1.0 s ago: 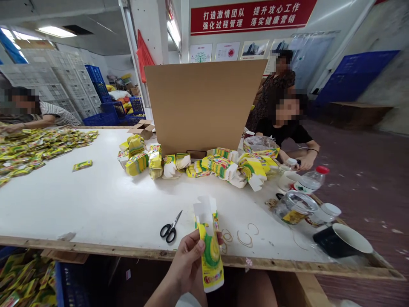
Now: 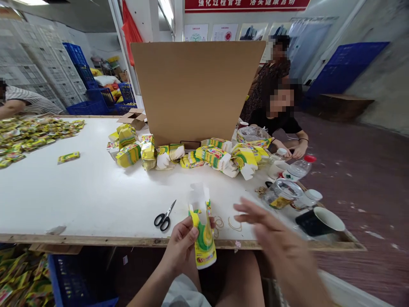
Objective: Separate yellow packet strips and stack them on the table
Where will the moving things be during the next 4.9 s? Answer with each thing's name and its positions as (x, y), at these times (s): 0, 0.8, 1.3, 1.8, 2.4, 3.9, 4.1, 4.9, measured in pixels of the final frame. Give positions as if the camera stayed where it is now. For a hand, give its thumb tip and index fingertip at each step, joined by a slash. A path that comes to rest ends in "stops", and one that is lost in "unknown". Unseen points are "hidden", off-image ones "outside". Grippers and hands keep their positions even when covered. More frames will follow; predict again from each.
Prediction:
yellow and green paper carton: (203, 235) (213, 238) (216, 256) (220, 265) (219, 252) (319, 298) hidden hidden
yellow and green paper carton: hidden hidden hidden hidden hidden (200, 209) (201, 216) (205, 217)
left hand: (200, 228)/(208, 216) (211, 230)/(209, 222) (213, 248)/(211, 223) (219, 261)/(215, 223) (217, 249)/(215, 223) (211, 243)/(213, 218) (194, 239)/(206, 220) (203, 245)/(210, 224)

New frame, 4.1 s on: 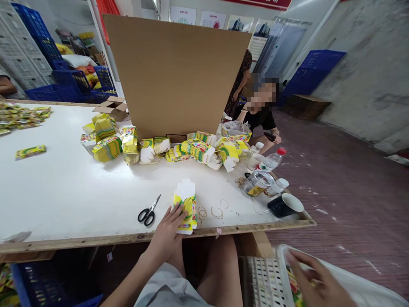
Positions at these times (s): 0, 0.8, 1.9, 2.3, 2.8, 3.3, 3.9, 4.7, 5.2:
yellow and green paper carton: (185, 209) (189, 209) (200, 233) (209, 233) (218, 270) (216, 256) (217, 260) hidden hidden
left hand: (179, 231)/(190, 212) (187, 236)/(194, 216) (199, 226)/(205, 218) (205, 230)/(198, 213) (216, 269)/(214, 241) (213, 253)/(215, 227) (217, 254)/(215, 223) (190, 230)/(196, 216) (189, 231)/(198, 227)
right hand: (273, 250)/(274, 249) (196, 217)/(199, 215) (206, 238)/(205, 231) (210, 239)/(213, 238) (227, 247)/(220, 243) (231, 242)/(223, 231) (220, 236)/(219, 229) (306, 259)/(308, 257) (209, 225)/(206, 231)

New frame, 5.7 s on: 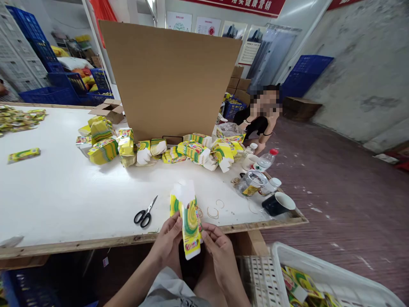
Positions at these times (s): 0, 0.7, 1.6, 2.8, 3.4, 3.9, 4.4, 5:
yellow and green paper carton: (190, 224) (198, 226) (200, 244) (238, 257) hidden hidden hidden hidden
yellow and green paper carton: hidden (180, 204) (180, 204) (180, 204) (183, 209) (190, 225) (192, 229) (199, 248)
left hand: (182, 219)/(187, 212) (192, 220)/(190, 211) (197, 236)/(200, 219) (203, 242)/(207, 221) (183, 233)/(194, 221) (182, 219)/(189, 208) (190, 219)/(192, 219) (197, 239)/(195, 222)
right hand: (202, 230)/(200, 224) (202, 232)/(202, 238) (219, 223)/(215, 217) (251, 243)/(248, 243) (197, 220)/(196, 222) (200, 230)/(200, 226) (197, 233)/(196, 235) (207, 228)/(205, 222)

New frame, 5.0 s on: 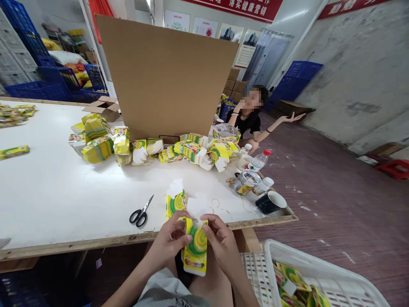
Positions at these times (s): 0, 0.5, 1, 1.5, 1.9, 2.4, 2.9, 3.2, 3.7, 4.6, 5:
yellow and green paper carton: (196, 245) (197, 245) (195, 244) (204, 250) hidden hidden hidden hidden hidden hidden hidden
yellow and green paper carton: (176, 202) (176, 202) (176, 202) (176, 202) (177, 204) (199, 212) (192, 228) (193, 230) (197, 248) (196, 243) (206, 248)
left hand: (194, 236)/(192, 220) (196, 237)/(197, 219) (196, 236)/(197, 216) (205, 241)/(207, 221) (176, 225)/(184, 212) (185, 238)/(196, 226) (189, 227)/(196, 220) (191, 221)/(192, 218) (195, 238)/(193, 222) (196, 232)/(197, 213) (203, 240)/(207, 220)
right hand: (204, 225)/(201, 219) (214, 220)/(211, 213) (198, 230)/(200, 219) (210, 228)/(210, 226) (275, 245)/(276, 244) (203, 222)/(201, 218) (198, 231)/(197, 227) (196, 230)/(196, 235) (205, 224)/(202, 222) (198, 225)/(198, 216) (220, 228)/(217, 227)

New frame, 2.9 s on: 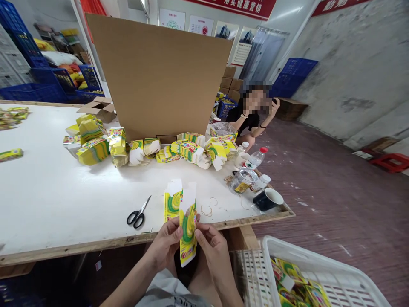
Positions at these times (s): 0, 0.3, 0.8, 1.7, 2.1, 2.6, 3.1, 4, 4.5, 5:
yellow and green paper carton: (188, 229) (189, 230) (193, 248) (193, 243) (203, 248) hidden hidden hidden hidden hidden
yellow and green paper carton: (173, 203) (173, 203) (173, 203) (173, 203) (173, 203) (173, 203) (187, 222) (184, 229) (185, 244) (183, 236)
left hand: (185, 227)/(192, 220) (188, 221)/(188, 218) (191, 238)/(190, 222) (192, 232)/(193, 212) (200, 239)/(204, 219) (174, 225)/(181, 214) (177, 227)/(179, 207) (182, 222)/(176, 207) (184, 235)/(184, 216) (184, 229)/(187, 213)
right hand: (194, 231)/(194, 227) (193, 230)/(193, 235) (202, 224)/(199, 222) (195, 224)/(194, 215) (216, 227)/(214, 226) (218, 229)/(216, 230) (194, 223)/(195, 218) (189, 226)/(192, 225) (196, 220)/(194, 225) (193, 222)/(191, 211)

